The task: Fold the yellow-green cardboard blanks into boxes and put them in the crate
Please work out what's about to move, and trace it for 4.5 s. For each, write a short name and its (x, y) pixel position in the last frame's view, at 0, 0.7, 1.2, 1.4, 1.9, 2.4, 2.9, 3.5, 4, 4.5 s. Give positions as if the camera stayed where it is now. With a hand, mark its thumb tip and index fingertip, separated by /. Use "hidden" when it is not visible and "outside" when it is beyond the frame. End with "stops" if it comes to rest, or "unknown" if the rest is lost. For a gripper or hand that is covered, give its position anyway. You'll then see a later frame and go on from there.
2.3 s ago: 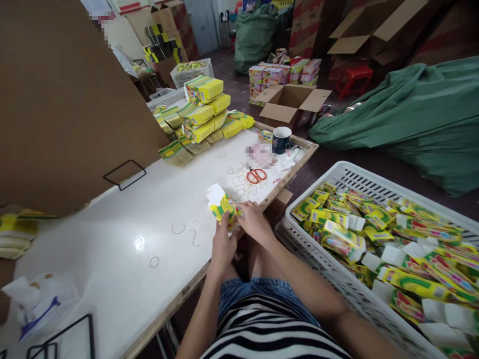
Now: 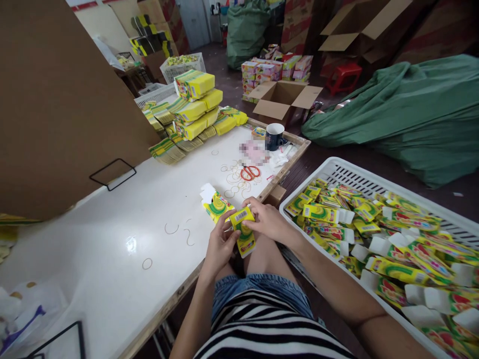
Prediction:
yellow-green cardboard box blank: (216, 204) (216, 204) (216, 204) (217, 207) (221, 223) (228, 228) (231, 223) (243, 246) (245, 233) (246, 232)
left hand: (243, 230)/(237, 212) (249, 230)/(243, 211) (227, 227)/(227, 213) (227, 229)/(228, 214) (212, 222)/(220, 212) (222, 223)/(228, 214) (230, 224)/(213, 207) (238, 240)/(232, 220) (243, 232)/(236, 215) (243, 232)/(237, 213)
right hand: (246, 223)/(241, 210) (246, 217)/(247, 213) (245, 207)/(244, 201) (230, 212)/(228, 206) (232, 219)/(233, 216) unknown

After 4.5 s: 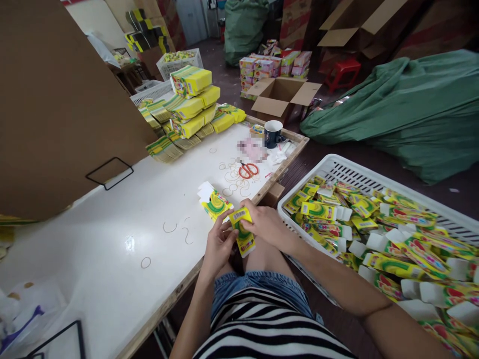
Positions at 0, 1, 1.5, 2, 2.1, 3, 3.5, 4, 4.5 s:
yellow-green cardboard box blank: (215, 203) (217, 206) (215, 206) (220, 225) (222, 226) (229, 223) (241, 235) (246, 239) (244, 231)
left hand: (241, 230)/(234, 212) (224, 227)/(221, 212) (225, 228)/(222, 213) (204, 226)/(220, 211) (205, 230)/(224, 211) (230, 226)/(208, 209) (237, 237)/(227, 215) (241, 236)/(232, 214) (242, 231)/(235, 213)
right hand: (243, 221)/(239, 210) (229, 211)/(228, 208) (228, 212)/(228, 206) (232, 221)/(233, 217) (233, 222)/(234, 219) (238, 225)/(240, 226) (244, 222)/(239, 211) (248, 216)/(240, 211) (247, 225)/(240, 212)

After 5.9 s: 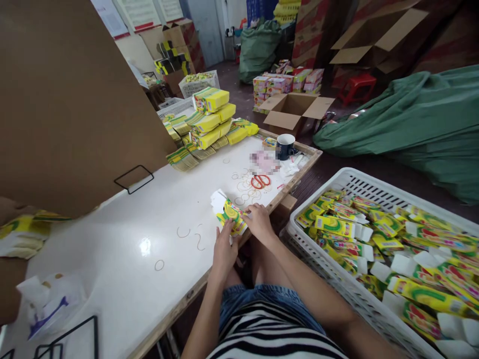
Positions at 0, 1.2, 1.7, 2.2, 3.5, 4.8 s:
yellow-green cardboard box blank: (231, 214) (238, 229) (242, 227) (256, 245) (272, 225) hidden
yellow-green cardboard box blank: hidden hidden hidden (228, 208) (228, 208) (237, 228)
left hand: (237, 236)/(238, 221) (233, 227)/(236, 220) (242, 232)/(223, 215) (250, 244)/(236, 221) (253, 231)/(246, 216) (233, 227)/(238, 222)
right hand: (241, 213)/(242, 214) (244, 233)/(243, 234) (249, 230)/(247, 217) (254, 223)/(250, 220) (279, 216)/(274, 212) (244, 228)/(244, 228)

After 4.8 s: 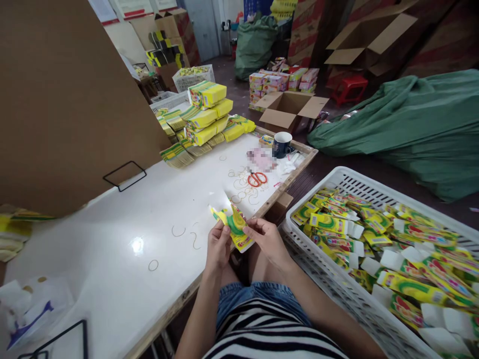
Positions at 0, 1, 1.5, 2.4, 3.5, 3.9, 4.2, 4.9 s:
yellow-green cardboard box blank: (236, 227) (257, 247) (254, 238) (258, 239) (333, 224) stops
yellow-green cardboard box blank: hidden (226, 209) (226, 209) (226, 209) (227, 212) (238, 232) (240, 228) (254, 247)
left hand: (231, 226)/(235, 221) (252, 245)/(241, 218) (253, 238)/(246, 218) (254, 238)/(247, 219) (228, 229)/(221, 217) (231, 232)/(240, 220) (235, 224)/(237, 222) (247, 242)/(242, 219)
right hand: (242, 227)/(241, 227) (256, 220)/(249, 210) (256, 231)/(250, 217) (255, 225)/(251, 216) (241, 214)/(242, 214) (247, 231)/(246, 227) (246, 231)/(247, 235) (257, 229)/(247, 223)

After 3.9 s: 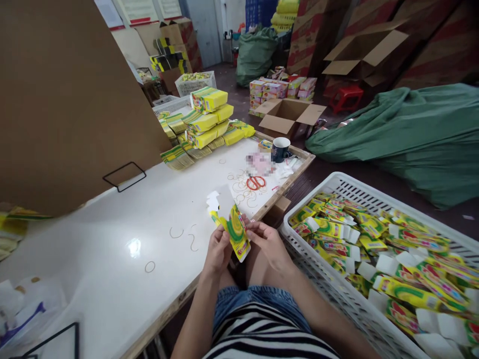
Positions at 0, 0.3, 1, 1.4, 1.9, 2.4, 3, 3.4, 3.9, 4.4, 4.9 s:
yellow-green cardboard box blank: (237, 232) (239, 229) (252, 247) (257, 249) (256, 239) (255, 238) (258, 238) (269, 240) (339, 215) stops
yellow-green cardboard box blank: hidden hidden (225, 211) (225, 211) (225, 211) (225, 211) (225, 211) (225, 211) (224, 211) (235, 229) (238, 228)
left hand: (229, 232)/(239, 221) (234, 226)/(236, 224) (245, 244)/(241, 221) (249, 244)/(238, 219) (251, 239)/(245, 223) (250, 236)/(242, 221) (251, 235)/(244, 219) (259, 235)/(252, 220) (236, 235)/(239, 223) (225, 229)/(233, 223) (236, 227)/(235, 225)
right hand: (245, 233)/(245, 229) (245, 233)/(245, 237) (255, 230)/(246, 225) (256, 226)/(251, 211) (255, 235)/(249, 220) (252, 233)/(248, 220) (254, 227)/(253, 219) (262, 223)/(256, 221) (241, 216)/(241, 210) (247, 227)/(247, 224) (247, 235)/(247, 240)

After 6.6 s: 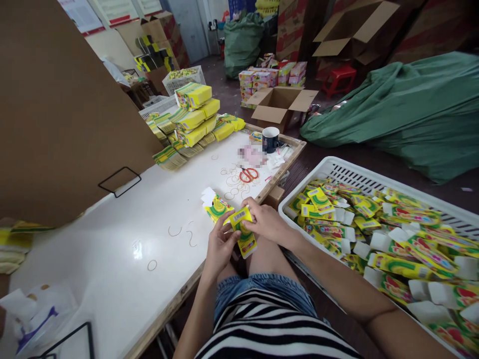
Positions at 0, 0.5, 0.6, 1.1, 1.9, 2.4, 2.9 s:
yellow-green cardboard box blank: (244, 230) (251, 232) (262, 221) (302, 208) stops
yellow-green cardboard box blank: (216, 206) (216, 206) (216, 206) (214, 208) (217, 219) (223, 216) (238, 228)
left hand: (243, 231)/(235, 213) (247, 229)/(239, 212) (242, 225)/(236, 210) (229, 230)/(228, 219) (220, 222)/(226, 215) (230, 221)/(214, 207) (238, 232)/(228, 211)
right hand: (245, 222)/(241, 211) (252, 213)/(248, 212) (267, 206)/(264, 204) (230, 213)/(230, 210) (233, 222)/(234, 221) (237, 222)/(238, 214) (241, 212)/(238, 210)

